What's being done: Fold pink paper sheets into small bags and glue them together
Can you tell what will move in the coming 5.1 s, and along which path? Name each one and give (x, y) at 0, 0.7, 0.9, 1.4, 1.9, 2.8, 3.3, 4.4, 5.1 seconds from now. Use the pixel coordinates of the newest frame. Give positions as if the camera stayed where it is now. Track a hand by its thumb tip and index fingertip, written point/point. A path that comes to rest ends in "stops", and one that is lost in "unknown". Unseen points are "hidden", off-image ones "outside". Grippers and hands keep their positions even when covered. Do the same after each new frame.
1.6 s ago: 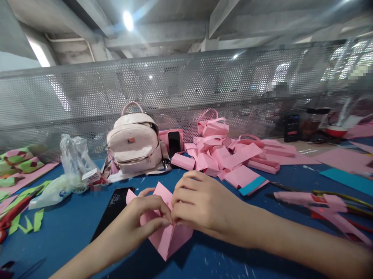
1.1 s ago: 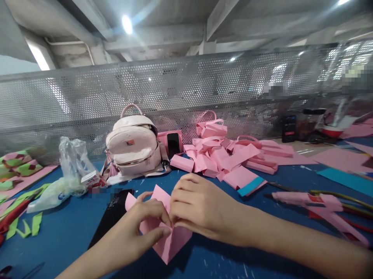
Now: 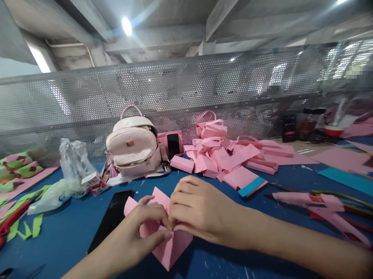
partly folded pink paper bag: (163, 229) (162, 230) (162, 231) (162, 233) (161, 234) (161, 232) (161, 231) (171, 209) (169, 212)
left hand: (170, 232)/(166, 237) (170, 228)/(169, 234) (172, 230)/(170, 237) (173, 231)/(170, 238) (172, 232)/(172, 238) (173, 227)/(171, 232) (171, 225)/(171, 234) (158, 213)/(162, 202) (153, 207)/(161, 204)
right hand: (171, 226)/(174, 223) (172, 228)/(174, 225) (172, 229)/(174, 225) (171, 232)/(173, 228) (171, 230)/(173, 228) (173, 229)/(175, 227) (173, 228)/(174, 226) (174, 199)/(176, 202) (171, 202)/(172, 206)

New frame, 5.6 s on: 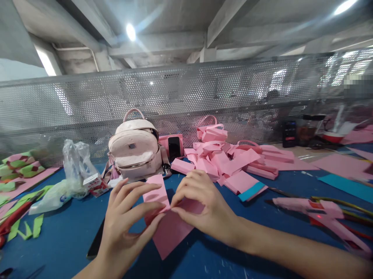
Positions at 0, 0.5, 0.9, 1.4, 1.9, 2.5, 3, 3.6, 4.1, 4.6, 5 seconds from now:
partly folded pink paper bag: (167, 217) (168, 217) (168, 217) (168, 217) (168, 217) (167, 217) (168, 217) (167, 216) (167, 214) (173, 200) (176, 199)
left hand: (156, 207)/(164, 207) (156, 207)/(165, 208) (156, 207)/(164, 206) (155, 208)/(164, 208) (156, 208)/(165, 210) (156, 208)/(166, 210) (156, 209)/(167, 212) (157, 209)/(166, 212) (156, 209)/(166, 213) (162, 217)/(161, 193) (161, 219)/(169, 199)
right hand: (172, 204)/(173, 208) (172, 204)/(173, 208) (172, 204)/(174, 208) (172, 204)/(174, 208) (172, 205)/(174, 210) (172, 207)/(172, 210) (172, 208)/(172, 210) (171, 208)/(172, 210) (169, 209)/(171, 211) (187, 195)/(189, 198) (191, 214)/(190, 216)

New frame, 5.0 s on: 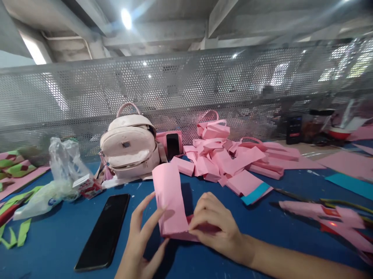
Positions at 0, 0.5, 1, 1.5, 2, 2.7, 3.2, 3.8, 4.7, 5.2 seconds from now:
left hand: (157, 229)/(166, 207) (154, 234)/(169, 232) (156, 235)/(169, 230) (157, 236)/(169, 229) (156, 235)/(169, 228) (157, 234)/(169, 227) (157, 235)/(168, 225) stops

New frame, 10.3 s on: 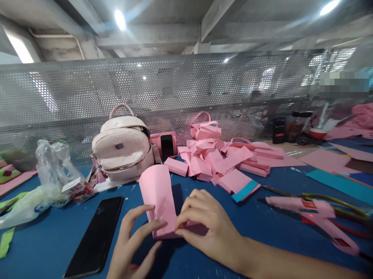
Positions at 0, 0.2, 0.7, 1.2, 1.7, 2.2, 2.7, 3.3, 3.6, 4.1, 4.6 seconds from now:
right hand: (175, 227)/(177, 228) (176, 223)/(179, 227) (176, 223)/(179, 225) (173, 229)/(173, 231) (177, 219)/(182, 226) (165, 235)/(166, 233) (164, 231)/(167, 233) (167, 233)/(168, 234) (165, 233)/(167, 232) (163, 235)/(165, 234) (165, 232)/(168, 233)

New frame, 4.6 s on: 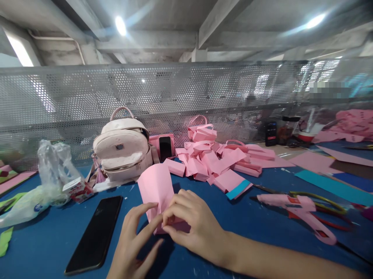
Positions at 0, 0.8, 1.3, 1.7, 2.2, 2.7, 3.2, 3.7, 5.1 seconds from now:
right hand: (164, 224)/(166, 225) (167, 224)/(169, 225) (175, 213)/(177, 220) (172, 228)/(171, 239) (169, 233)/(169, 245) (172, 220)/(161, 228) (177, 218)/(172, 217) (175, 219)/(173, 224) (175, 210)/(176, 210)

